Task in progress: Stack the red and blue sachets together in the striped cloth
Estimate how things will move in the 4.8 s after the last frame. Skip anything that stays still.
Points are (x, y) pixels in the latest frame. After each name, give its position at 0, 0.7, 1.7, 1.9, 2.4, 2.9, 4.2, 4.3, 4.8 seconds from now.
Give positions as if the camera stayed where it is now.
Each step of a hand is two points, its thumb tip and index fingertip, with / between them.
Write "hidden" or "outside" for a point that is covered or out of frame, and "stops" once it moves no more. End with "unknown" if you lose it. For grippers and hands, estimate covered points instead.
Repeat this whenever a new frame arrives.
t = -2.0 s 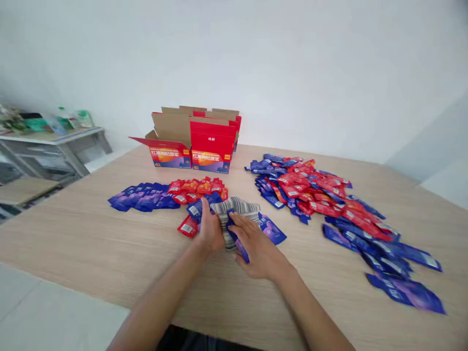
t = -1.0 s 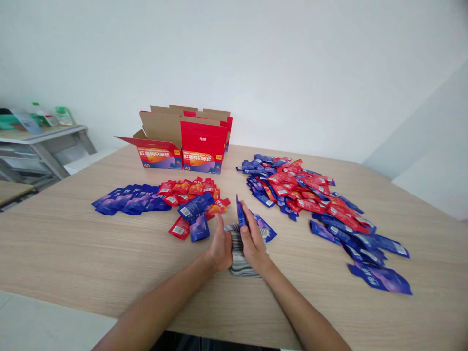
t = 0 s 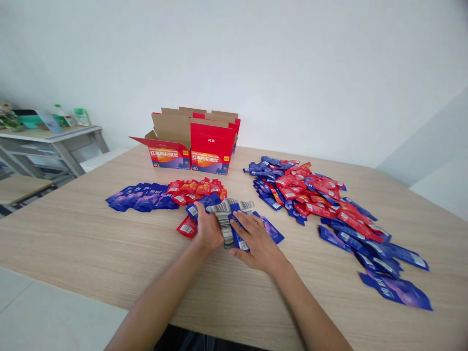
striped cloth: (228, 218) (245, 233) (230, 218) (222, 211) (244, 234) (245, 235) (249, 223) (251, 235) (243, 221)
blue sachet: (240, 232) (237, 225) (214, 200) (202, 195) (204, 204) stops
blue sachet: (271, 230) (271, 230) (261, 222) (262, 221) (282, 218) (293, 205) (236, 233) (239, 232) (235, 229)
left hand: (201, 200)/(235, 198) (217, 210)/(248, 212) (220, 202)/(225, 202) (201, 194)/(214, 194) (220, 206)/(242, 211) (227, 209)/(246, 212) (212, 207)/(241, 205) (218, 210)/(246, 209) (207, 202)/(235, 201)
right hand: (229, 253)/(229, 222) (232, 244)/(232, 218) (262, 212)/(265, 205) (260, 221)/(266, 216) (277, 211)/(278, 211) (298, 203)/(291, 202) (223, 257)/(230, 217) (226, 252)/(233, 215) (231, 254)/(224, 221)

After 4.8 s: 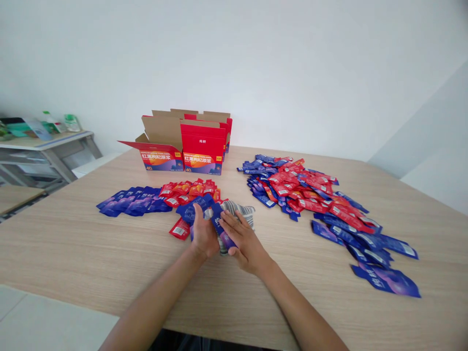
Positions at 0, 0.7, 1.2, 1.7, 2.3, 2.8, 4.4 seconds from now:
striped cloth: (235, 220) (237, 244) (231, 221) (226, 216) (222, 224) (227, 227) hidden
blue sachet: (222, 229) (241, 208) (220, 217) (221, 223) (232, 213) (238, 204) (252, 212)
left hand: (199, 204)/(227, 200) (213, 211)/(246, 211) (196, 204)/(224, 199) (194, 204)/(226, 199) (192, 204)/(230, 198) (196, 207)/(229, 202) unknown
right hand: (223, 254)/(216, 221) (241, 222)/(248, 202) (233, 235)/(219, 221) (229, 242)/(218, 220) (243, 230)/(226, 213) (243, 226)/(233, 207) (262, 206)/(259, 199)

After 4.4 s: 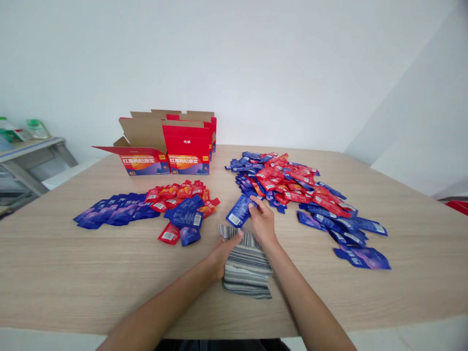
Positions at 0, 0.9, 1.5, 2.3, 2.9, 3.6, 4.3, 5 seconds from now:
striped cloth: hidden (230, 233) (234, 241) (232, 252) (223, 245) (234, 255) (228, 222) (224, 234)
blue sachet: (241, 210) (168, 211) stops
blue sachet: (312, 221) (268, 209) (252, 212) (228, 227) (229, 226) (236, 220) (212, 228) (233, 220)
right hand: (250, 203)/(247, 196) (263, 215)/(268, 202) (246, 217)/(253, 211) (228, 236)/(230, 230) (226, 244)/(222, 220) (234, 228)/(227, 213) (226, 249)/(218, 231) (242, 223)/(237, 212)

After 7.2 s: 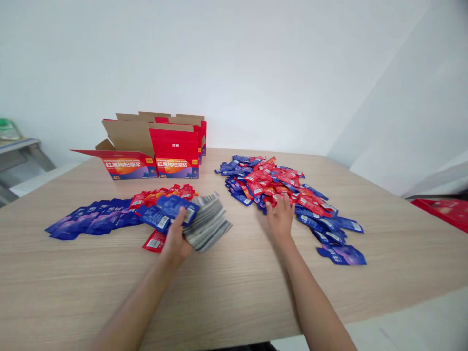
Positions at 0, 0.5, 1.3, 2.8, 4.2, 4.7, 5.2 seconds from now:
striped cloth: (207, 223) (200, 224) (222, 245) (220, 256) (215, 227) (216, 242) (209, 229)
blue sachet: (179, 209) (114, 248) stops
blue sachet: (302, 212) (284, 212) (253, 224) (224, 218) (202, 232) (213, 239) (213, 240)
left hand: (184, 210)/(193, 207) (174, 207)/(195, 203) (198, 216)/(221, 219) (206, 222)/(233, 223) (181, 215)/(207, 207) (191, 219)/(223, 216) (185, 215)/(209, 212)
right hand: (270, 204)/(277, 196) (269, 216)/(272, 214) (249, 227)/(259, 220) (223, 235)/(216, 221) (214, 261)/(205, 241) (215, 265)/(208, 244) (222, 254)/(207, 233)

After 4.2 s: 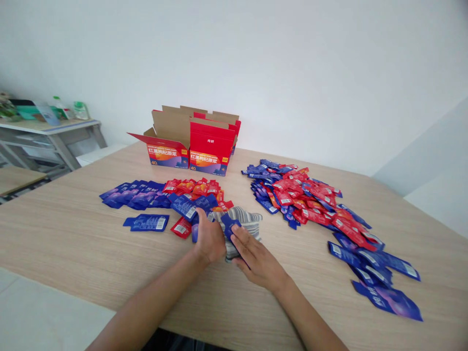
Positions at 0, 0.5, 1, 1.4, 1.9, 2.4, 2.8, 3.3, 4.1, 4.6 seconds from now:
striped cloth: (240, 226) (239, 241) (234, 227) (235, 225) (233, 235) (238, 247) (243, 258) (237, 229) (236, 237) (235, 238)
blue sachet: (230, 228) (239, 237) (239, 239) (246, 252) (242, 240) (254, 232) (252, 228) (235, 233) (244, 243) (245, 248)
left hand: (209, 207)/(234, 204) (217, 212)/(249, 217) (212, 207)/(237, 209) (210, 206)/(242, 208) (214, 208)/(248, 212) unknown
right hand: (234, 259)/(231, 237) (235, 263)/(232, 241) (242, 255)/(232, 230) (245, 249)/(246, 224) (244, 243)/(235, 229) (251, 237)/(244, 225) (250, 236)/(245, 224) (235, 257)/(234, 236) (231, 272)/(235, 236) (236, 276)/(239, 227)

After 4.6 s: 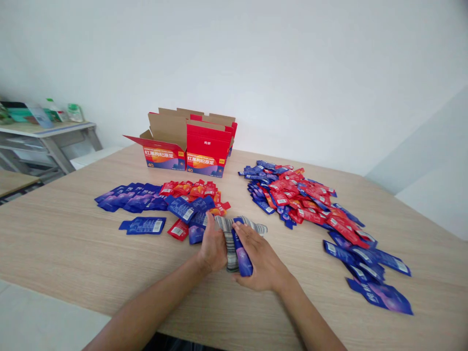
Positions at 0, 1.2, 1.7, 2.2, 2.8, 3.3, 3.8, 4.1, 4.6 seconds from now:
striped cloth: (233, 240) (216, 212) (234, 233) (244, 252) (251, 281) (240, 257) (239, 257) (235, 247) (230, 241)
blue sachet: (242, 250) (186, 198) (147, 225) stops
blue sachet: (287, 220) (287, 220) (294, 215) (290, 227) (276, 251) (246, 233) (247, 224) (240, 222) (244, 226)
left hand: (213, 213)/(246, 218) (197, 198)/(208, 195) (226, 215)/(233, 213) (229, 219)/(246, 229) (259, 255)/(259, 253) (240, 227)/(234, 224) (226, 217)/(252, 225) (215, 211)/(249, 217) (211, 210)/(246, 216)
right hand: (233, 278)/(236, 228) (281, 221)/(282, 215) (280, 225)/(277, 221) (287, 214)/(285, 215) (259, 222)/(259, 222) (258, 240)/(257, 214) (246, 241)/(238, 225) (245, 243)/(236, 228) (238, 250)/(233, 230)

